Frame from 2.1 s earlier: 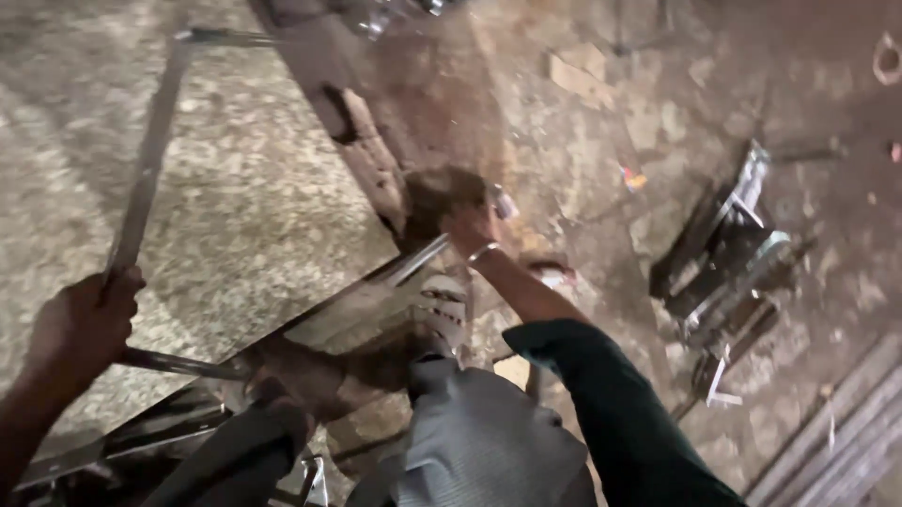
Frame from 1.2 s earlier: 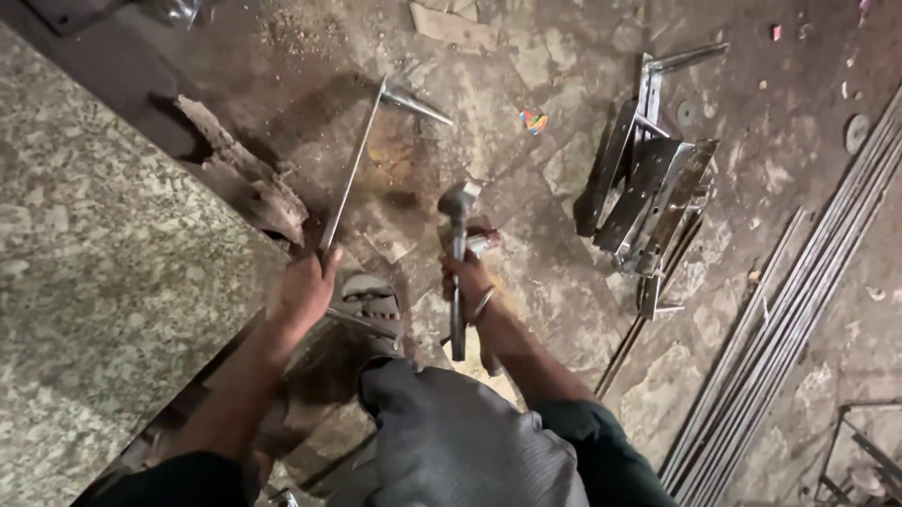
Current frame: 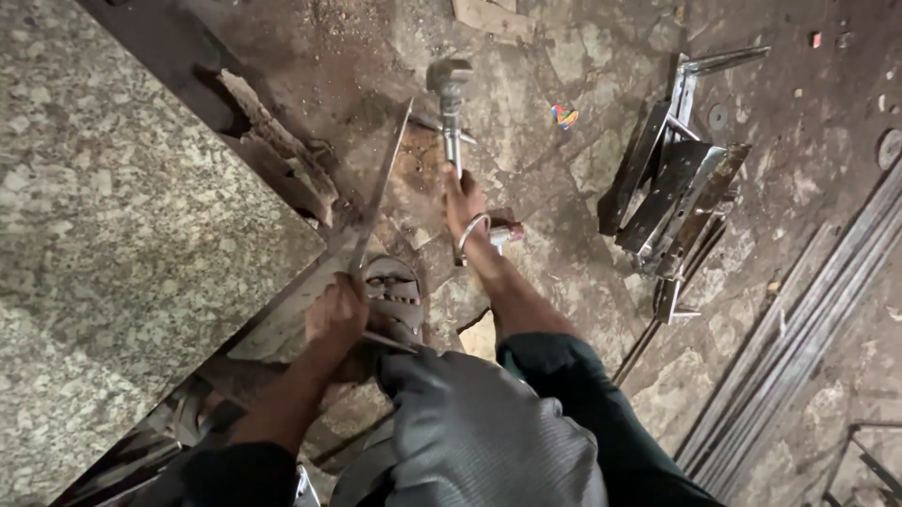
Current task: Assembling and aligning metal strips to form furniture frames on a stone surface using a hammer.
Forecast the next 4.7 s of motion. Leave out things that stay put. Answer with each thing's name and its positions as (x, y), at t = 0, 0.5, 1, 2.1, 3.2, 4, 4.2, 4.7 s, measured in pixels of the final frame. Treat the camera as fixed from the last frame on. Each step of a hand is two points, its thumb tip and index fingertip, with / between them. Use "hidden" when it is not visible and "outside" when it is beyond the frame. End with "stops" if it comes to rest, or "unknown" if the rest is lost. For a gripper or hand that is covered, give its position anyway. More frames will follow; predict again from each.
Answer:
metal strip with two rod legs: (378, 200) (378, 204) (345, 161) (37, 323) outside outside (70, 371) (248, 362)
steel hammer with long metal handle: (452, 145) (451, 185) (448, 192) (408, 249) stops
left hand: (360, 284)/(344, 285) (360, 282)/(342, 287) (310, 251)/(302, 255) outside (119, 469)/(83, 473) (84, 453)/(93, 470) outside (60, 440)/(81, 451)
right hand: (446, 172)/(442, 187) (451, 197)/(446, 206) (438, 227)/(449, 225) (301, 250)/(251, 200) (267, 206)/(221, 174) (226, 169)/(225, 143) (217, 153)/(230, 125) (213, 168)/(226, 143)

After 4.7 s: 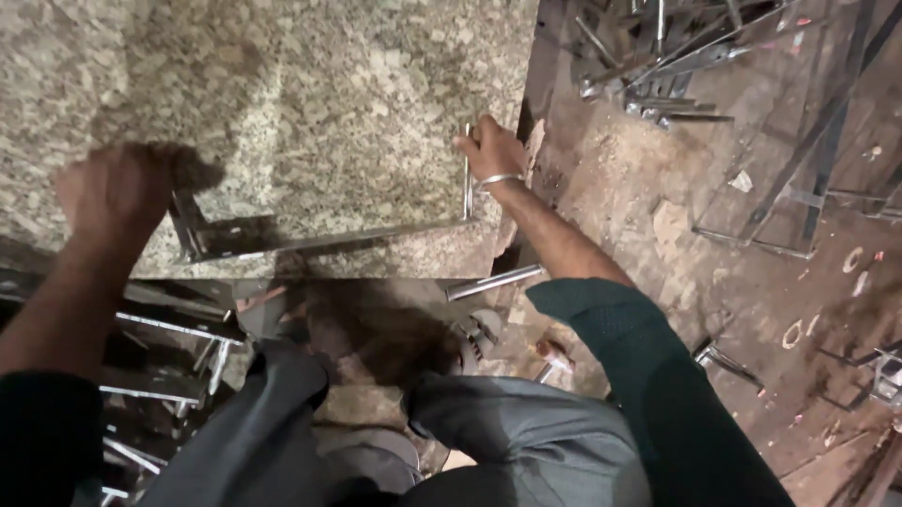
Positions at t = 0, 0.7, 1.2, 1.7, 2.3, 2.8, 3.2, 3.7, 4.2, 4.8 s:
metal strip with two rod legs: (335, 241) (334, 239) (333, 193) (333, 189) (321, 191) (326, 200) (325, 190) (413, 162) (380, 155) (364, 200)
left hand: (175, 149)/(147, 170) (140, 167)/(143, 147) (155, 147)/(130, 155) (181, 187)/(186, 193) (190, 194)/(171, 205) (193, 215)/(197, 213) (153, 187)/(171, 181) (279, 189)/(309, 162) (258, 159)/(290, 175) (195, 117)/(239, 133)
right hand: (459, 134)/(479, 132) (481, 143)/(464, 118) (485, 134)/(491, 132) (453, 205)/(453, 192) (451, 194)/(459, 191) (495, 165)/(481, 178) (474, 224)/(474, 199) (452, 226)/(451, 212) (455, 228)/(457, 218) (457, 286)/(454, 278)

